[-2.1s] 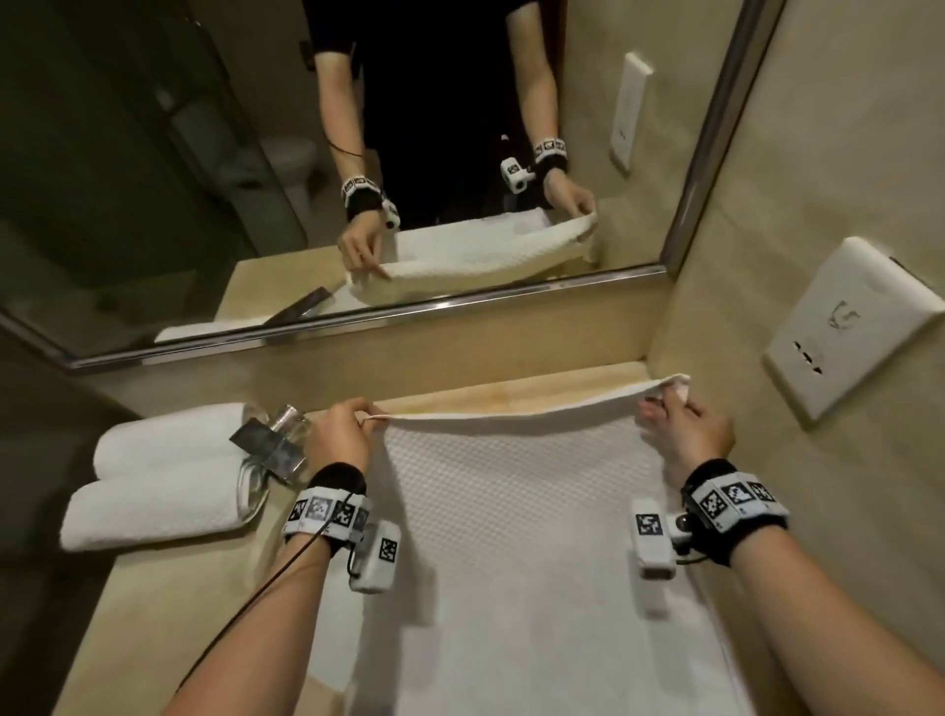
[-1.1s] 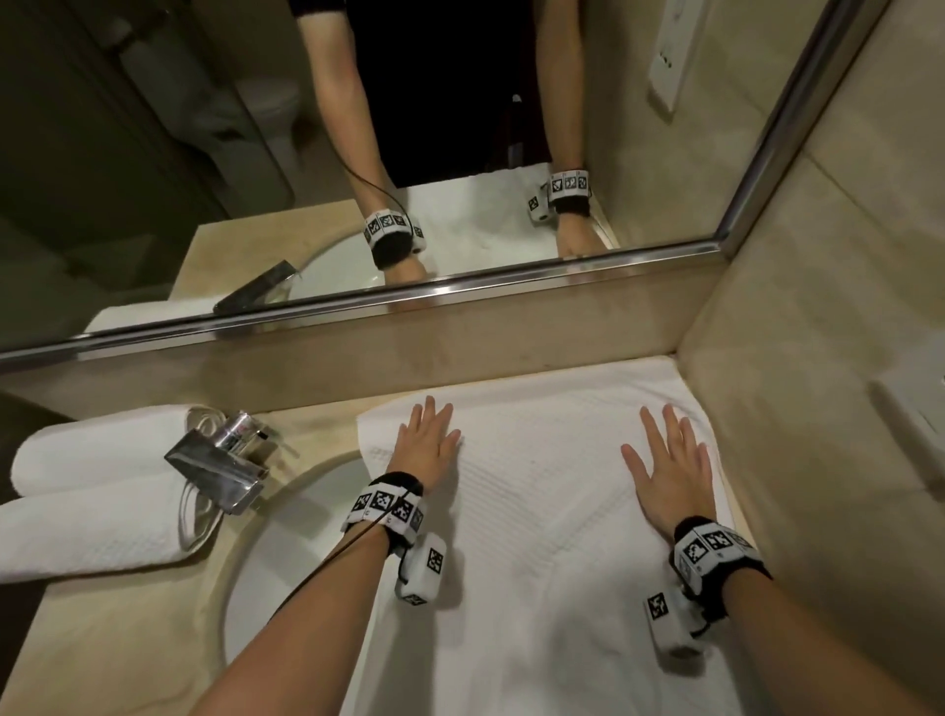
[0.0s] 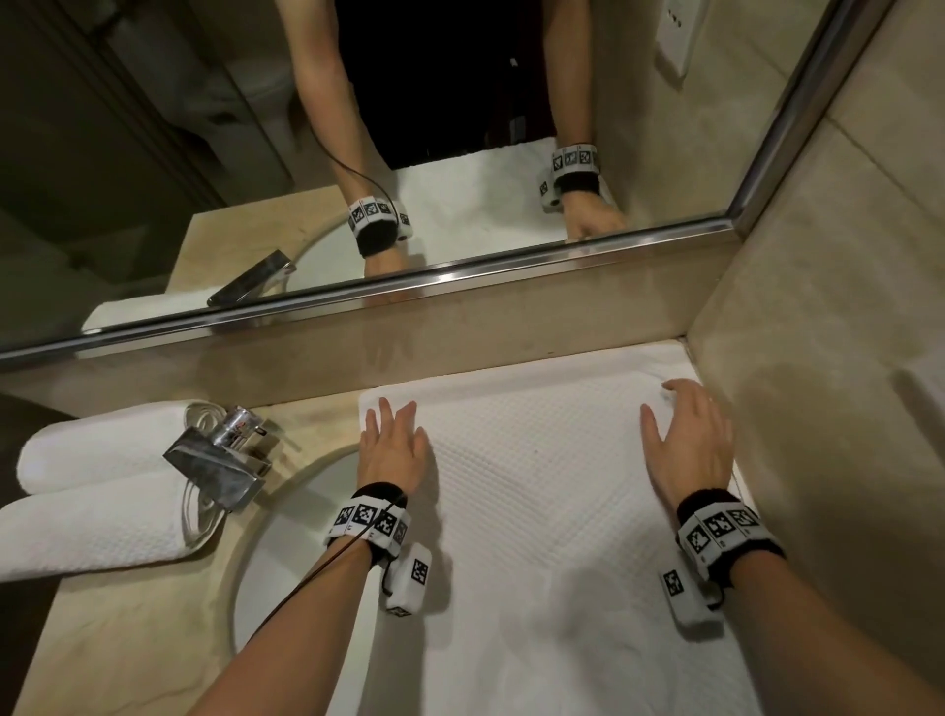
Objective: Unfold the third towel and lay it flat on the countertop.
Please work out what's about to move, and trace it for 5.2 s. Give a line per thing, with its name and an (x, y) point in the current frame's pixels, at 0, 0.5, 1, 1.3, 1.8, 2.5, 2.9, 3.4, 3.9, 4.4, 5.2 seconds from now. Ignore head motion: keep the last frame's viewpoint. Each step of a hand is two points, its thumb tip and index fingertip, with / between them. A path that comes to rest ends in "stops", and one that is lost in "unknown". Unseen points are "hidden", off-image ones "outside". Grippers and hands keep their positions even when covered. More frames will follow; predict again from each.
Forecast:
left hand: (414, 427)/(409, 402) (416, 426)/(408, 401) (424, 441)/(410, 417) (424, 489)/(411, 475) (424, 697)/(417, 699) outside outside outside outside outside outside
right hand: (646, 409)/(667, 390) (636, 404)/(665, 367) (640, 414)/(661, 374) (651, 479)/(668, 439) outside outside outside outside outside outside outside

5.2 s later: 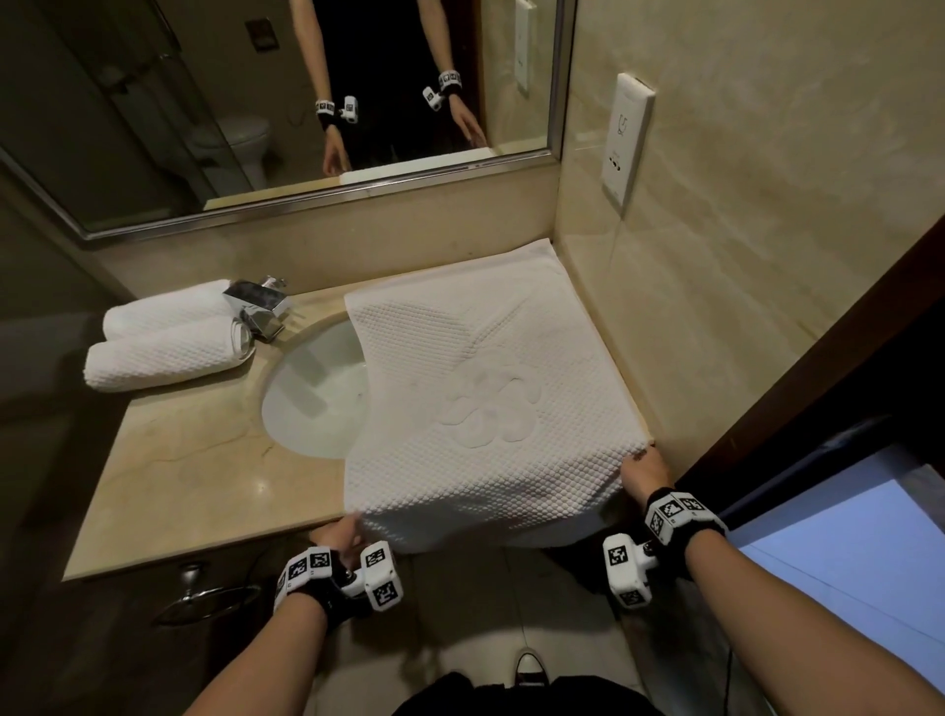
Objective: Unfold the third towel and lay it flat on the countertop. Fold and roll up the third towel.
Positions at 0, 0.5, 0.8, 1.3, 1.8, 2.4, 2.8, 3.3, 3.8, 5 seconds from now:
white textured towel: (484, 402) (486, 405) (496, 399) (501, 388) (499, 384) (496, 381) (500, 376) (544, 376) (541, 383) (527, 386)
left hand: (367, 523)/(363, 528) (370, 511)/(360, 518) (390, 474)/(375, 474) (424, 440)/(427, 443) (441, 423)/(427, 431) (427, 400)/(429, 407) (445, 341)/(446, 346) (540, 293)/(537, 289) (466, 319)/(468, 330) (449, 258)/(447, 262)
right hand: (631, 464)/(640, 458) (569, 484)/(566, 497) (470, 486)/(471, 491) (423, 466)/(455, 466) (459, 448)/(463, 442) (493, 408)/(486, 406) (539, 426)/(544, 428) (634, 450)/(636, 449) (567, 405)/(581, 400) (511, 302)/(515, 306)

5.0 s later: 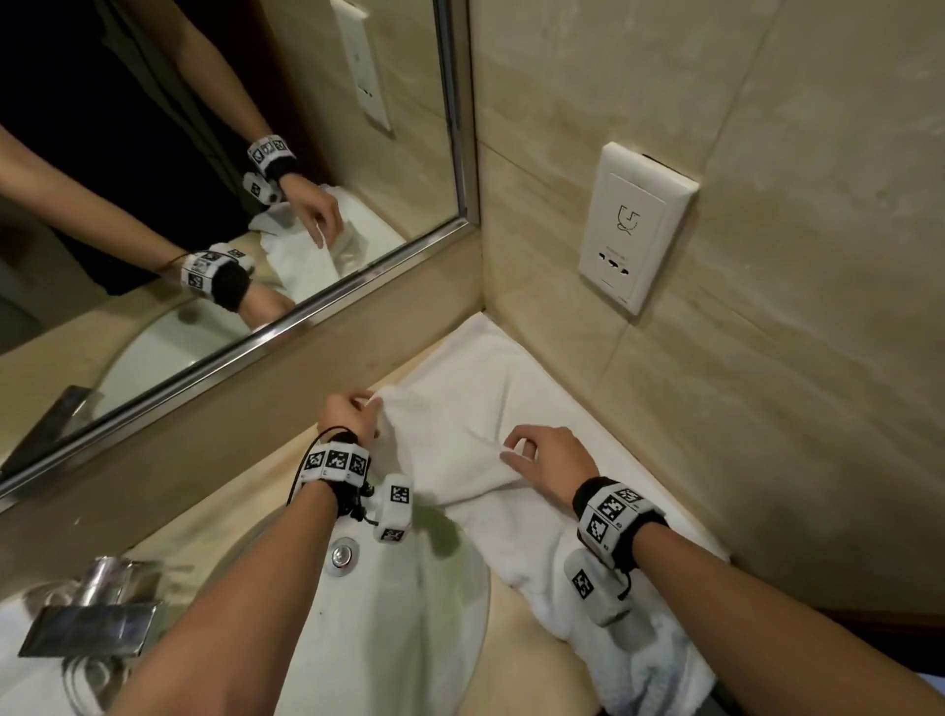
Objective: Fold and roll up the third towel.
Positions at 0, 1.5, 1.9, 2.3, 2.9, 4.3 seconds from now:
white textured towel: (517, 487) (550, 518) (545, 522) (550, 531) (592, 582) (640, 623)
left hand: (377, 402)/(375, 404) (410, 447)/(399, 441) (453, 484)/(426, 494) (503, 582)/(495, 594) outside outside
right hand: (504, 456)/(509, 456) (662, 525)/(676, 517) (677, 577)/(703, 538) (695, 615)/(719, 574) (705, 642)/(709, 621) (775, 694)/(740, 663)

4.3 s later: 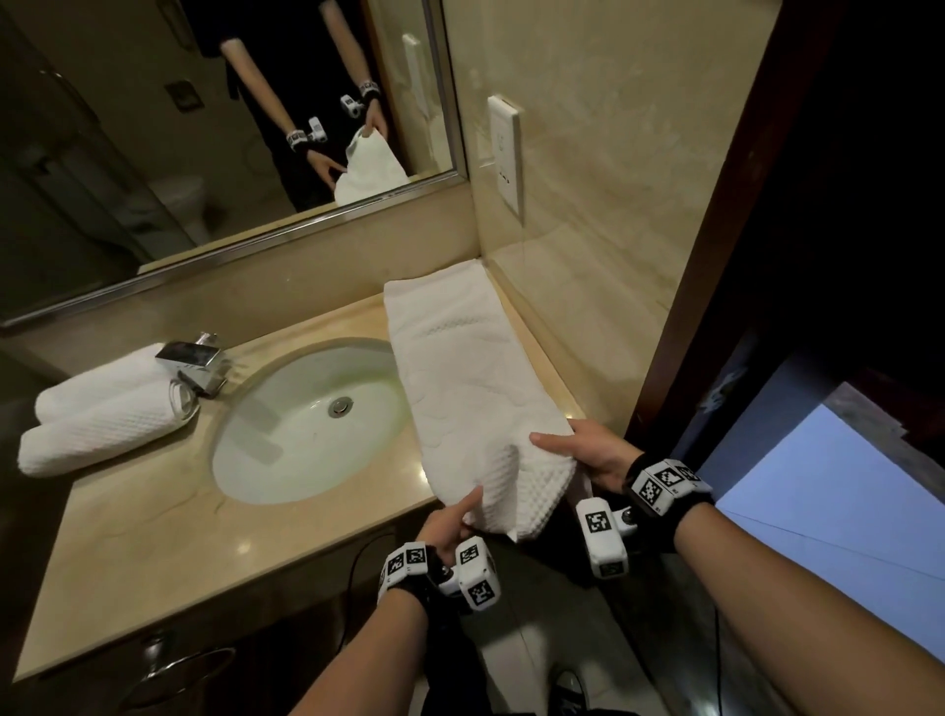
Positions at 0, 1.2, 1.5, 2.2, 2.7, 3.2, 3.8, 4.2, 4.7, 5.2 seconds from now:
white textured towel: (472, 402) (449, 428) (436, 426) (424, 422) (430, 433) (440, 437) (445, 423) (440, 416) (443, 413) (452, 399)
left hand: (486, 494)/(483, 510) (417, 535)/(409, 522) (403, 525)/(395, 522) (355, 493)/(363, 489) (383, 563)/(380, 538) (391, 533)/(388, 530) (392, 498)/(392, 504) (412, 519)/(397, 498) (403, 481)/(402, 481) (402, 470)/(413, 473)
right hand: (534, 443)/(531, 440) (536, 488)/(534, 473) (532, 477)/(539, 483) (542, 463)/(529, 454) (549, 503)/(543, 493) (572, 500)/(571, 504) (555, 484)/(551, 470) (566, 482)/(549, 470) (551, 456)/(551, 445) (538, 456)/(537, 440)

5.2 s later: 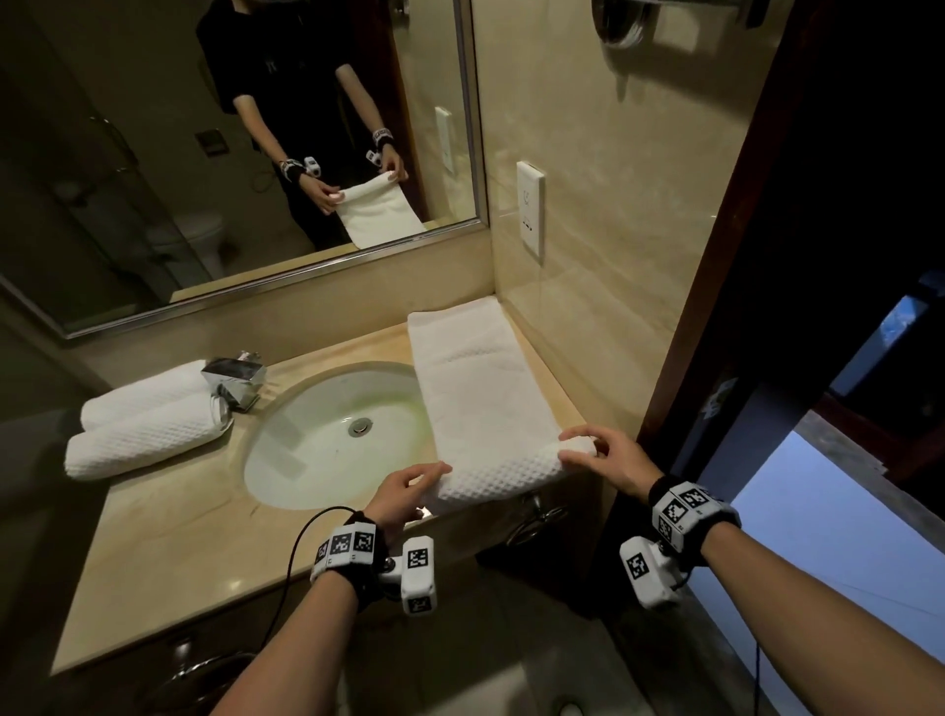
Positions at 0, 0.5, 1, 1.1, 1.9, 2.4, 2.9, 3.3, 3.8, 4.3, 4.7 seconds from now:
left hand: (443, 469)/(450, 473) (452, 507)/(454, 481) (450, 480)/(443, 473) (448, 468)/(444, 465) (454, 497)/(452, 472) (437, 466)/(429, 481) (445, 461)/(448, 457) (448, 499)/(450, 460) (444, 444)/(424, 462) (448, 449)/(436, 439) (445, 468)/(431, 443)
right hand: (563, 458)/(561, 445) (569, 472)/(565, 454) (566, 447)/(566, 443) (567, 439)/(563, 443) (561, 470)/(562, 448) (540, 437)/(561, 443) (532, 481)/(520, 442) (547, 483)/(528, 442) (528, 425)/(554, 426) (555, 471)/(522, 427) (542, 460)/(533, 424)

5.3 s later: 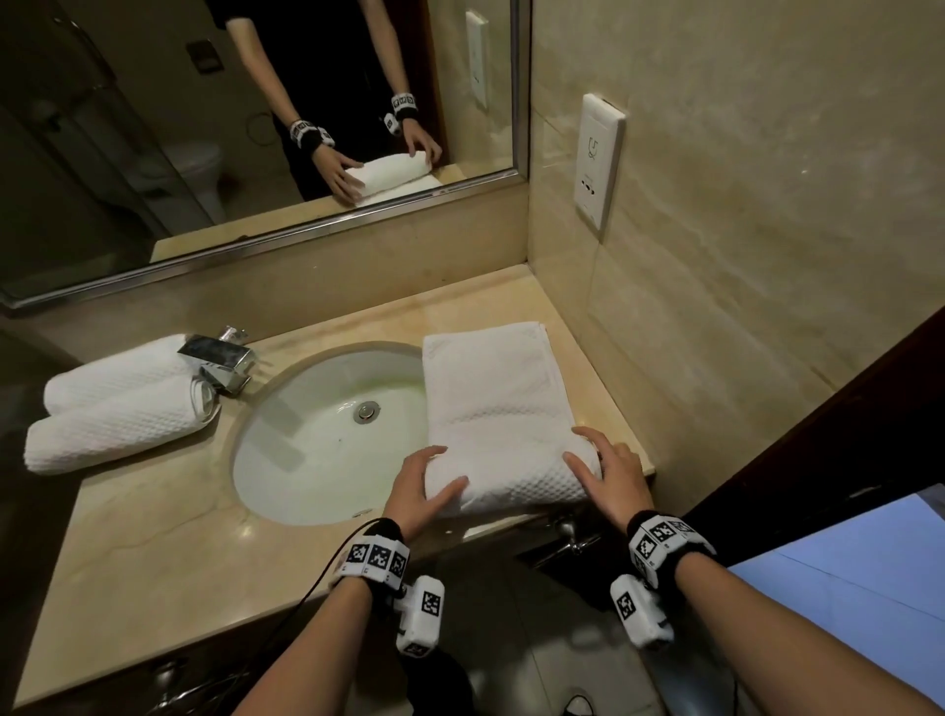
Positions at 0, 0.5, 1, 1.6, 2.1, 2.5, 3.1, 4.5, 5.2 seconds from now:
white textured towel: (499, 431) (501, 436) (503, 463) (494, 472) (492, 471) (493, 468) (488, 491) (474, 478) (435, 465)
left hand: (462, 480)/(445, 451) (463, 487)/(442, 461) (465, 515)/(441, 474) (442, 491)/(424, 475) (440, 530)/(418, 468) (443, 518)/(417, 472) (420, 461)/(397, 474) (411, 451)/(410, 500) (367, 451)/(385, 467)
right hand: (566, 456)/(574, 433) (563, 484)/(579, 442) (561, 464)/(571, 448) (549, 524)/(549, 465) (538, 464)/(559, 456) (550, 522)/(546, 450) (543, 455)/(562, 458) (524, 414)/(545, 465) (483, 397)/(489, 441)

